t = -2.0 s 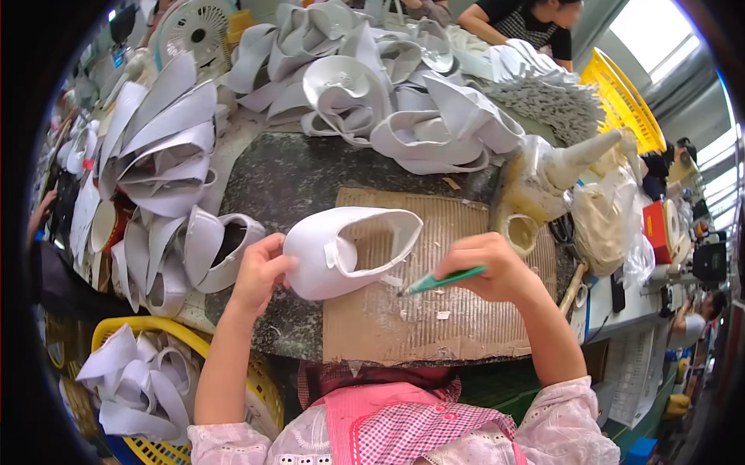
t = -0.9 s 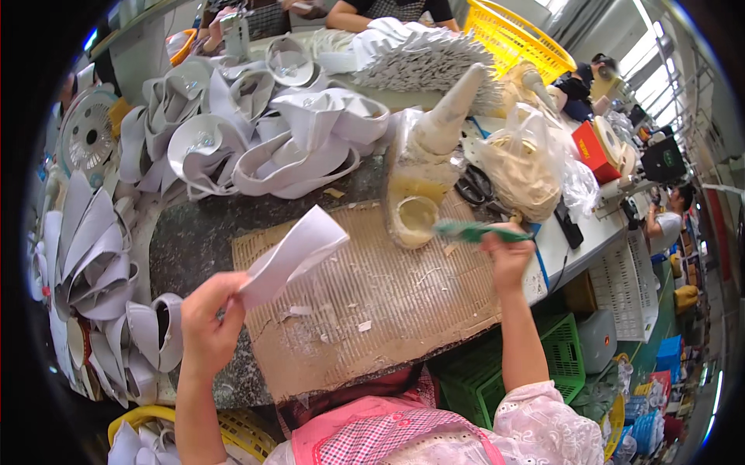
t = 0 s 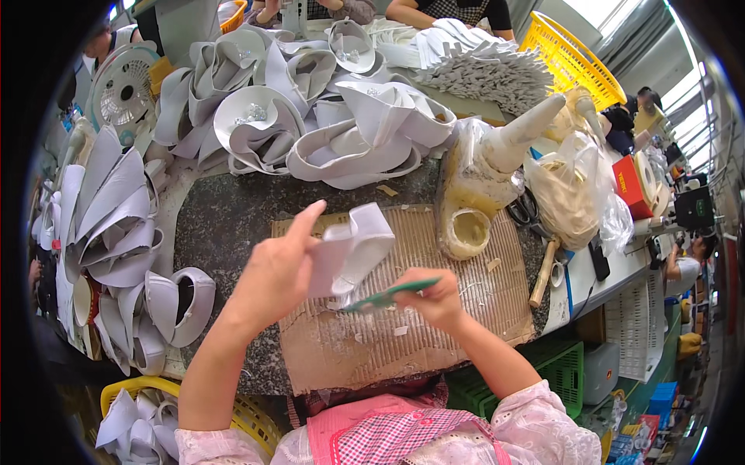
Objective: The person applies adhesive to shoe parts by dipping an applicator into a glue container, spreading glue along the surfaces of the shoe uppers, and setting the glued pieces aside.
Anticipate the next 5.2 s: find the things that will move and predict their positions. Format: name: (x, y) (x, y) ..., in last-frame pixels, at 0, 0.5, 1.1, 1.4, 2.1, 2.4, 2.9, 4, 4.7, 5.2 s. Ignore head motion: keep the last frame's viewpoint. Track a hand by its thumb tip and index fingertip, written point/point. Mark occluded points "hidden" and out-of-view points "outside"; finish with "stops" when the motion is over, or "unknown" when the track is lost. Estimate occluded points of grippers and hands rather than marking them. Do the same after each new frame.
green glue brush: (390, 295) (463, 272) (365, 252) (378, 278) (319, 310) (320, 313) (325, 314) (321, 308) (344, 303) (334, 318)
white shoe upper: (349, 250) (334, 257) (339, 268) (342, 269) (335, 276) (336, 276) (335, 281) (329, 277) (343, 272) (340, 275)
left hand: (303, 251)/(322, 230) (350, 329)/(346, 309) (348, 345)/(346, 328) (325, 334)/(329, 307) (309, 343)/(322, 328) (317, 353)/(321, 333) (319, 359)/(325, 344) (316, 351)/(321, 337) (332, 346)/(331, 335) (331, 352)/(332, 339)
right hand: (395, 297)/(395, 292) (491, 263)/(494, 248) (367, 247)/(369, 237) (379, 266)/(377, 259) (340, 314)/(316, 308) (345, 313)/(323, 310) (352, 313)/(325, 313) (341, 309)/(336, 303) (357, 303)/(347, 298) (345, 318)/(339, 313)

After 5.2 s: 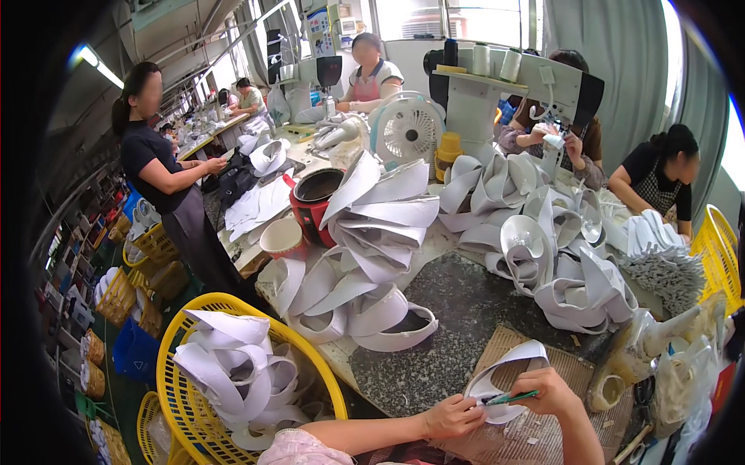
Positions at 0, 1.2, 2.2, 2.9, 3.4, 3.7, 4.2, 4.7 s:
green glue brush: (510, 398) (526, 388) (534, 435) (566, 416) (568, 411) (578, 395) (568, 405) (570, 404)
white shoe upper: (506, 379) (506, 377) (527, 255) (378, 182) stops
left hand: (474, 422)/(485, 413) (471, 419)/(481, 413) (494, 235)/(501, 229) (321, 194)/(320, 184) (293, 208)/(286, 205) (367, 256)/(354, 237) (201, 218)/(184, 203) (117, 230)/(103, 233)
right hand: (516, 402)/(517, 395) (529, 389)/(527, 387) (551, 429)/(545, 429) (580, 415)/(572, 408) (582, 411)/(575, 408) (589, 402)/(585, 394) (580, 409)/(578, 401) (583, 407)/(580, 402)

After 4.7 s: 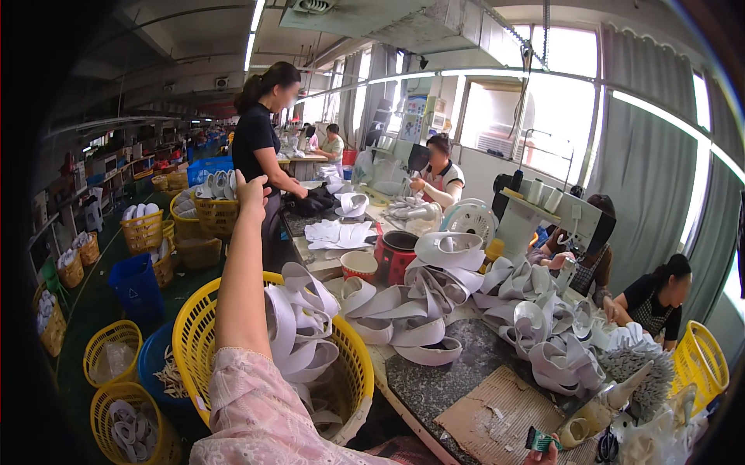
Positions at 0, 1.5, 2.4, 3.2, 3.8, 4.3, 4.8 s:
green glue brush: (541, 442) (546, 464) (540, 457) (546, 456) (548, 455) (571, 453) (568, 449)
left hand: (265, 177)/(240, 170) (505, 408)/(518, 383) (502, 392)/(519, 378) (519, 412)/(517, 410) (498, 397)/(517, 371) outside/(525, 463) outside/(494, 455)
right hand: (553, 445)/(550, 441) (561, 462)/(561, 457) (552, 458)/(553, 452) (555, 463)/(551, 458) (559, 464)/(553, 457) (569, 458)/(564, 450) (573, 459)/(570, 451)

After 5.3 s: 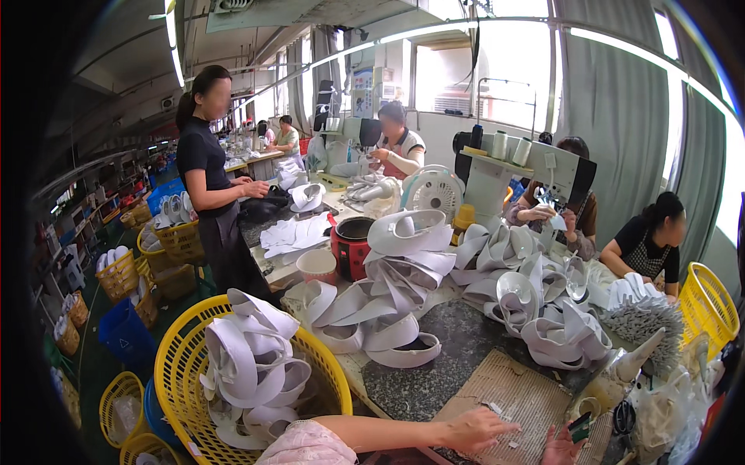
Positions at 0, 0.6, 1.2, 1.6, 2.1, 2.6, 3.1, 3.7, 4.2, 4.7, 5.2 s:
green glue brush: (580, 428) (583, 428) (582, 431) (582, 436) (573, 433) (572, 445) (561, 439) (558, 432) (578, 450) (572, 458) (555, 458)
white shoe upper: (519, 302) (519, 302) (519, 302) (519, 302) (519, 302) (508, 293) (505, 295) (495, 358) stops
left hand: (492, 448)/(519, 427) (508, 461)/(533, 438) outside/(481, 454) outside/(520, 463) (504, 355)/(518, 338) (505, 282)/(488, 255) (513, 319)/(521, 310) (516, 387)/(516, 358) (526, 456)/(549, 434) (468, 456)/(494, 439) (501, 314)/(540, 305)
right hand: (585, 437)/(579, 423) (583, 442)/(576, 434) (589, 442)/(580, 434) (589, 444)/(582, 435) (585, 444)/(580, 433) (588, 453)/(582, 443) (578, 444)/(571, 437) (575, 440)/(564, 434) (585, 445)/(574, 453) (579, 456)/(578, 447) (573, 452)/(565, 451)

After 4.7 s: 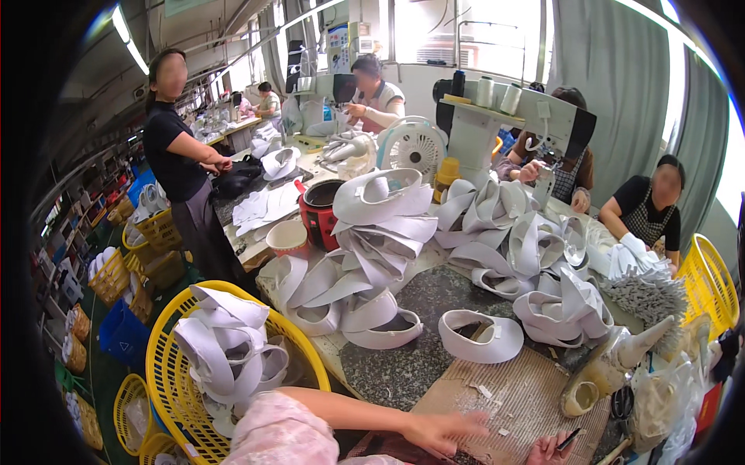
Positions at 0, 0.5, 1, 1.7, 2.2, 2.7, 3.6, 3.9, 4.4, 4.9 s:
green glue brush: (567, 442) (549, 441) (564, 436) (558, 439) (561, 439) (567, 437) (558, 442) stops
left hand: (456, 443)/(484, 424) (487, 297)/(536, 283) (510, 464)/(544, 430) (462, 332)/(514, 341) outside/(533, 439) outside/(513, 450) (475, 455)/(491, 441) (484, 451)/(504, 433) (485, 444)/(507, 433) (495, 449)/(513, 430)

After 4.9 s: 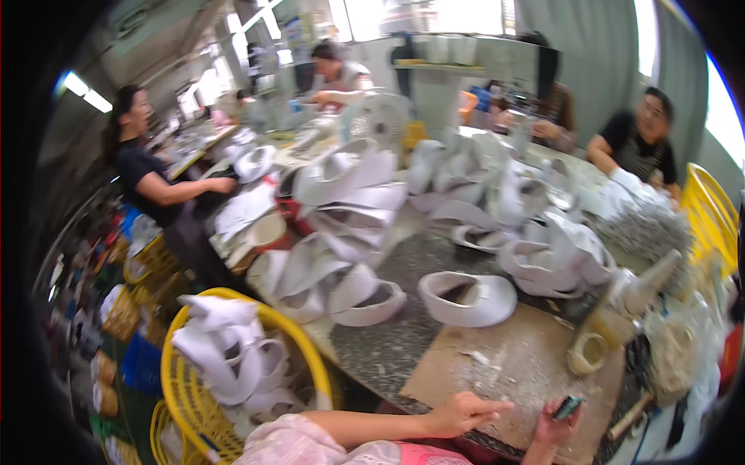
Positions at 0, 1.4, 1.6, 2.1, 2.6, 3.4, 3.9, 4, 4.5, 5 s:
green glue brush: (567, 408) (563, 406) (563, 404) (570, 386) (576, 400) (554, 407) (565, 394) (569, 395) (561, 406) (557, 400)
left hand: (493, 424)/(509, 401) (485, 352)/(507, 352) (504, 400)/(526, 349) (453, 451)/(499, 432) (482, 395)/(503, 374) (523, 409)/(539, 381) (455, 424)/(483, 410) (442, 422)/(467, 408) (460, 336)/(496, 358) (512, 371)/(540, 361)

